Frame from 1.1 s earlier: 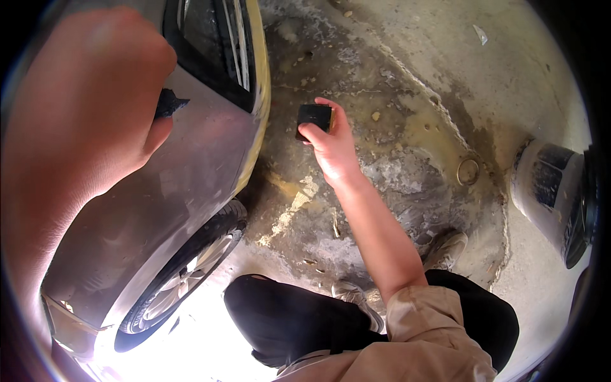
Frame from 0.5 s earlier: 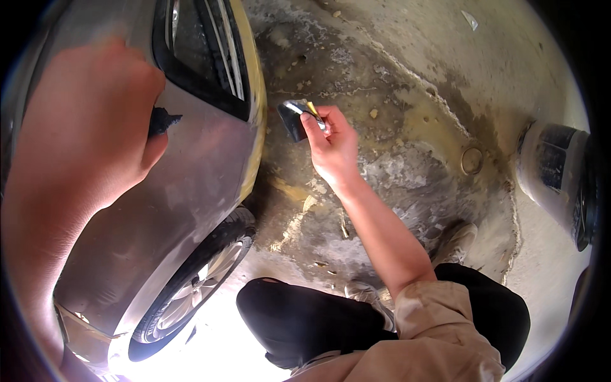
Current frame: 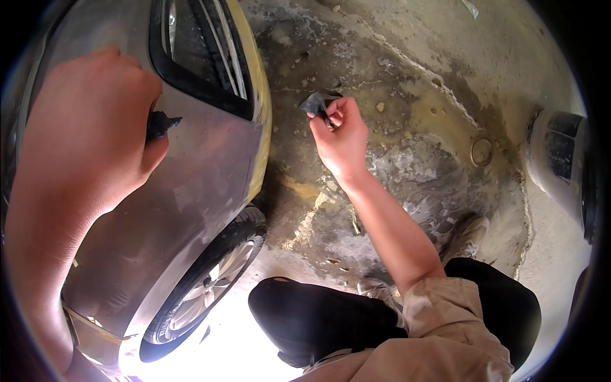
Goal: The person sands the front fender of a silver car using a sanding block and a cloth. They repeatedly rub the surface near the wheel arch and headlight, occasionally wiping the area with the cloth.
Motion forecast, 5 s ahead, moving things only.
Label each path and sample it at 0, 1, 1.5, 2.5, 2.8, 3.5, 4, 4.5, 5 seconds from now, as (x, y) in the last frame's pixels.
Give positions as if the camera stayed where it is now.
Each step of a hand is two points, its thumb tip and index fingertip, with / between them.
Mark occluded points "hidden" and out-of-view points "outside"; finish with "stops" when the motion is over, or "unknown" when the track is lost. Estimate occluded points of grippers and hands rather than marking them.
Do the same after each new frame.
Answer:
black sandpaper-wrapped sanding block: (319, 106) (276, 124) (307, 112) (302, 76) (276, 87) (390, 39) (369, 37) (316, 48) (273, 82)
dark blue cloth: (160, 124) (158, 125) (135, 135) (174, 49) (143, 44) (92, 41) (98, 63) (108, 93) (95, 117)
left hand: (132, 134)/(125, 118) (130, 135)/(122, 118) (127, 142)/(118, 123) (143, 68)/(129, 47) (144, 99)/(133, 74) (121, 43)/(130, 31) (115, 51)/(118, 40) (95, 125)/(100, 83) (87, 155)/(78, 118)
right hand: (314, 113)/(325, 115) (260, 147)/(279, 109) (298, 116)/(306, 108) (301, 78)/(314, 68) (286, 84)/(290, 72) (377, 46)/(401, 27) (370, 28)/(380, 22) (315, 31)/(336, 28) (269, 77)/(292, 68)

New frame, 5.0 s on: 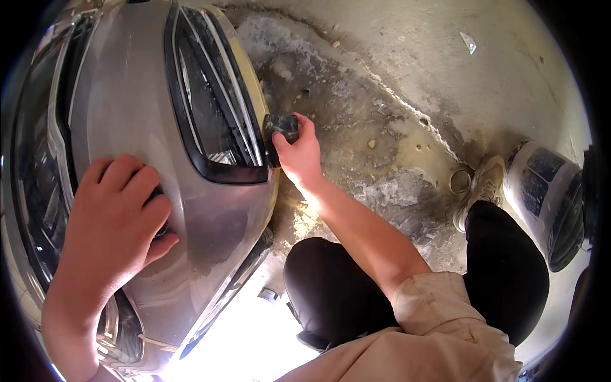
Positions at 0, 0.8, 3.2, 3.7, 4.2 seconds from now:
black sandpaper-wrapped sanding block: (280, 133) (282, 131) (276, 123) (260, 70) (261, 106)
dark blue cloth: (158, 210) (173, 192) hidden hidden (98, 169)
left hand: (154, 234)/(149, 220) (161, 181)/(155, 182) unknown
right hand: (276, 131)/(295, 117) (267, 128)/(295, 125) (265, 109)/(273, 106) (248, 82)/(256, 80) (258, 100)/(264, 94)

